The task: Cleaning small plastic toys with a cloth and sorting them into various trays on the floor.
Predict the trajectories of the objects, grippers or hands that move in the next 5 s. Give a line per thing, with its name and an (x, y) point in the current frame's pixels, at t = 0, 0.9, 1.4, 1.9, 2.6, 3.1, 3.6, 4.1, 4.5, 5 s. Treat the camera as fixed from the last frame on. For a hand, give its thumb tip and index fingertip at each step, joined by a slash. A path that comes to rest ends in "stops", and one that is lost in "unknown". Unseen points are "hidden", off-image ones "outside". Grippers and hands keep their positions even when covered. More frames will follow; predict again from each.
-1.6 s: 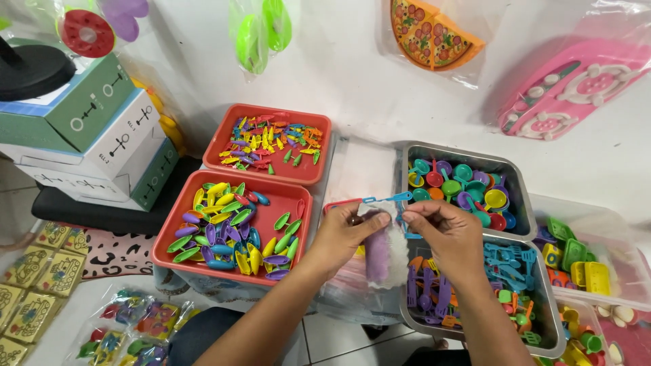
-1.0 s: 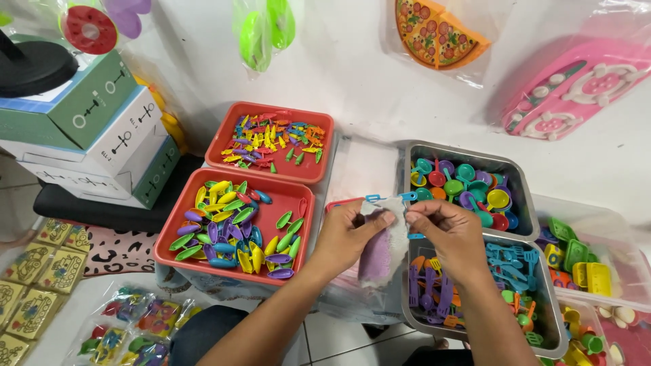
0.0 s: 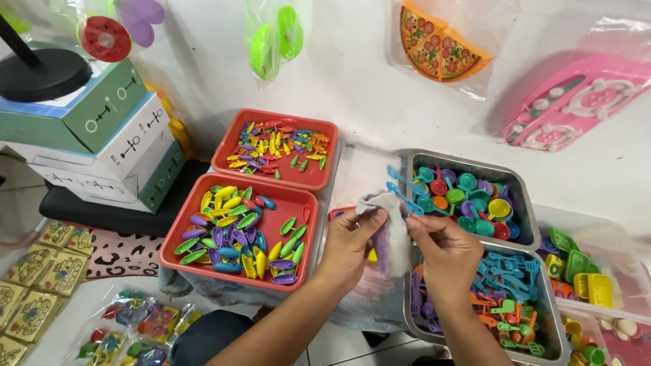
purple and grey cloth: (390, 232) (388, 245) (399, 251) (389, 236) (377, 235) (390, 238) (405, 251) (398, 256) (396, 241) (355, 223)
blue toy cutlery set: (410, 196) (437, 244) (435, 268) (433, 229) (425, 217) (424, 213) (419, 215) (412, 219) (434, 208) (369, 253)
left hand: (380, 216)/(382, 214) (402, 234)/(395, 240) (405, 252)/(404, 245) (394, 231)/(389, 233) (333, 199)/(374, 211) (347, 205)/(386, 218) (400, 237)/(396, 222) (401, 241)/(397, 230) (386, 223)/(388, 214) (370, 205)/(355, 197)
right hand: (413, 224)/(415, 218) (410, 228)/(408, 207) (430, 220)/(418, 221) (432, 216)/(427, 205) (439, 214)/(438, 206) (431, 212)/(434, 203) (416, 226)/(415, 213) (419, 234)/(417, 222) (438, 211)/(440, 206) (396, 231)/(404, 204)

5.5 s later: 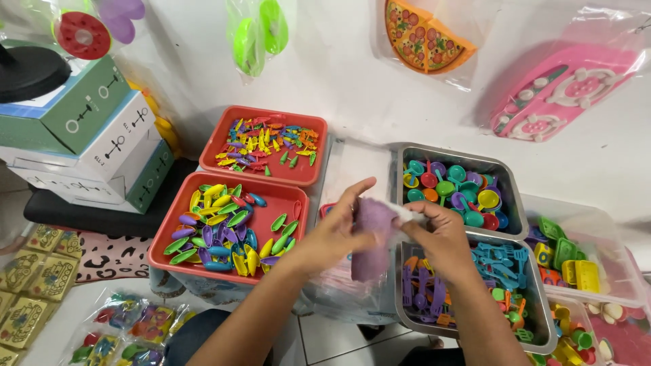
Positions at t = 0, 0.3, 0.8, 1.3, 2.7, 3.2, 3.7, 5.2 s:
purple and grey cloth: (374, 236) (386, 251) (367, 228) (376, 234) (410, 214) (430, 205) (448, 204) (388, 224)
left hand: (386, 250)/(380, 187) (384, 232)/(382, 226) (382, 225)/(370, 207) (384, 226)/(380, 213) (397, 240)/(381, 228) (294, 165)/(289, 163) (290, 146)/(278, 143) (375, 234)/(376, 211)
right hand: (396, 225)/(398, 218) (396, 235)/(398, 223) (393, 225)/(403, 208) (394, 228)/(407, 220) (415, 212)/(421, 205) (446, 194)/(437, 182) (465, 191)/(451, 179) (394, 234)/(400, 212)

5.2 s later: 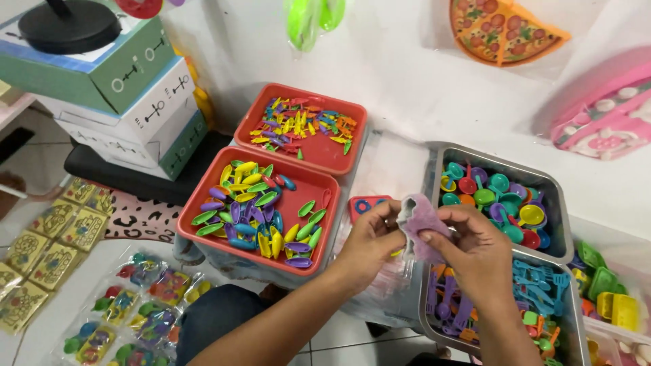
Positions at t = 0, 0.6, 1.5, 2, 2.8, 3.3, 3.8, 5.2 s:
purple and grey cloth: (422, 228) (426, 223) (428, 227) (433, 227) (442, 230) (437, 216) (436, 223) (499, 205)
small green toy vegetable pair: hidden hidden hidden (411, 219) (417, 230) (399, 198) hidden (384, 224)
left hand: (407, 236)/(411, 213) (412, 237)/(419, 215) (420, 235)/(420, 213) (419, 237)/(419, 214) (423, 243)/(424, 224) (393, 203)/(392, 194) (406, 222)/(414, 225) (375, 210)/(378, 196)
right hand: (427, 239)/(437, 217) (432, 229)/(438, 220) (434, 229)/(437, 221) (436, 228)/(436, 221) (450, 216)/(444, 230) (460, 211)/(443, 213) (427, 228)/(432, 214) (510, 200)/(509, 189)

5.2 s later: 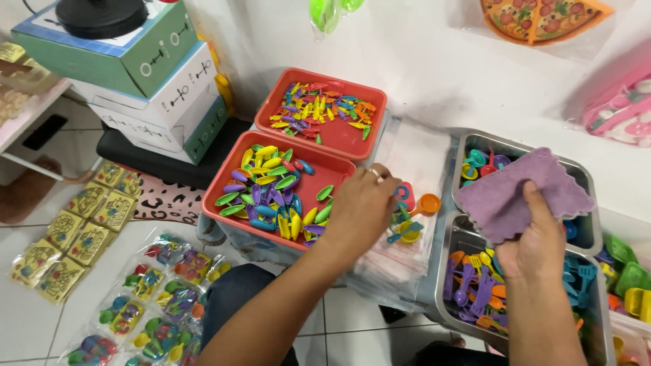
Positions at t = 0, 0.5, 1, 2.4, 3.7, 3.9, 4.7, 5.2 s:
purple and grey cloth: (521, 195) (511, 198) (508, 201) (512, 201) (503, 202) (471, 196) (455, 223) (456, 226)
purple toy eggplant pair: hidden hidden hidden hidden (373, 175) (439, 197) (439, 212) (444, 213)
left hand: (391, 197)/(394, 183) (309, 180)/(309, 161) (303, 172)/(311, 160) (288, 172)/(272, 155) (367, 165)/(367, 165) (430, 188)/(430, 183) (439, 217)/(440, 211) (440, 227)/(442, 211)
right hand: (533, 190)/(532, 180) (530, 192)/(527, 180) (523, 195)/(528, 185) (525, 197)/(532, 185) (531, 190)/(515, 185) (507, 188)/(483, 194) (457, 214)/(451, 215) (458, 214)/(454, 213)

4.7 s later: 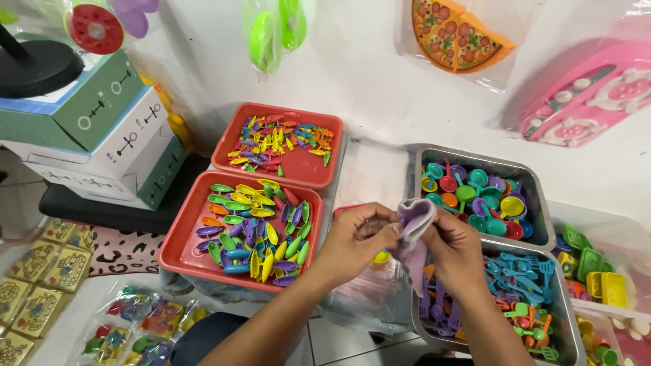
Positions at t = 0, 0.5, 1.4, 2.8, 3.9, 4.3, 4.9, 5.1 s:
purple and grey cloth: (414, 236) (416, 238) (415, 240) (408, 248) (401, 243) (417, 226) (410, 229) (390, 227)
purple toy eggplant pair: (398, 228) (403, 227) (396, 218) hidden (397, 210) (382, 202) (386, 219) (378, 217)
left hand: (399, 232)/(399, 226) (401, 242)/(401, 225) (395, 232)/(394, 217) (388, 226)/(399, 244) (391, 222)/(400, 234) (370, 199)/(381, 209) (382, 216)/(386, 186) (378, 211)/(379, 184)
right hand: (415, 227)/(410, 229) (416, 226)/(413, 225) (417, 229)/(413, 229) (408, 238)/(417, 217) (404, 230)/(404, 222) (443, 210)/(420, 212) (423, 223)/(412, 211) (396, 237)/(391, 217)

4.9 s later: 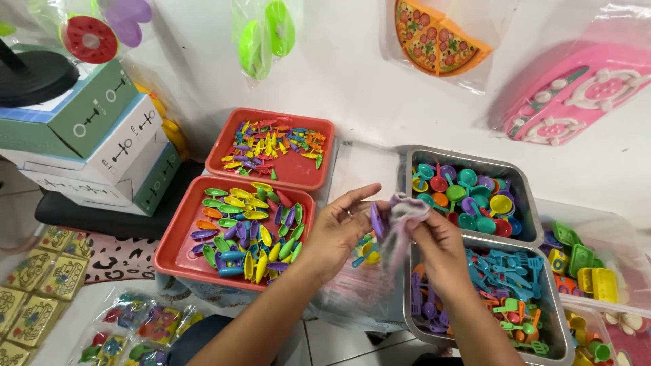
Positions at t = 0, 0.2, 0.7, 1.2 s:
purple and grey cloth: (401, 228) (381, 226) (393, 232) (372, 287)
left hand: (373, 215)/(377, 186) (369, 210)/(370, 185) (381, 227)/(386, 192) (391, 226)/(397, 204)
right hand: (413, 222)/(402, 210) (387, 236)/(382, 216) (396, 245)/(391, 216) (370, 260)/(360, 244)

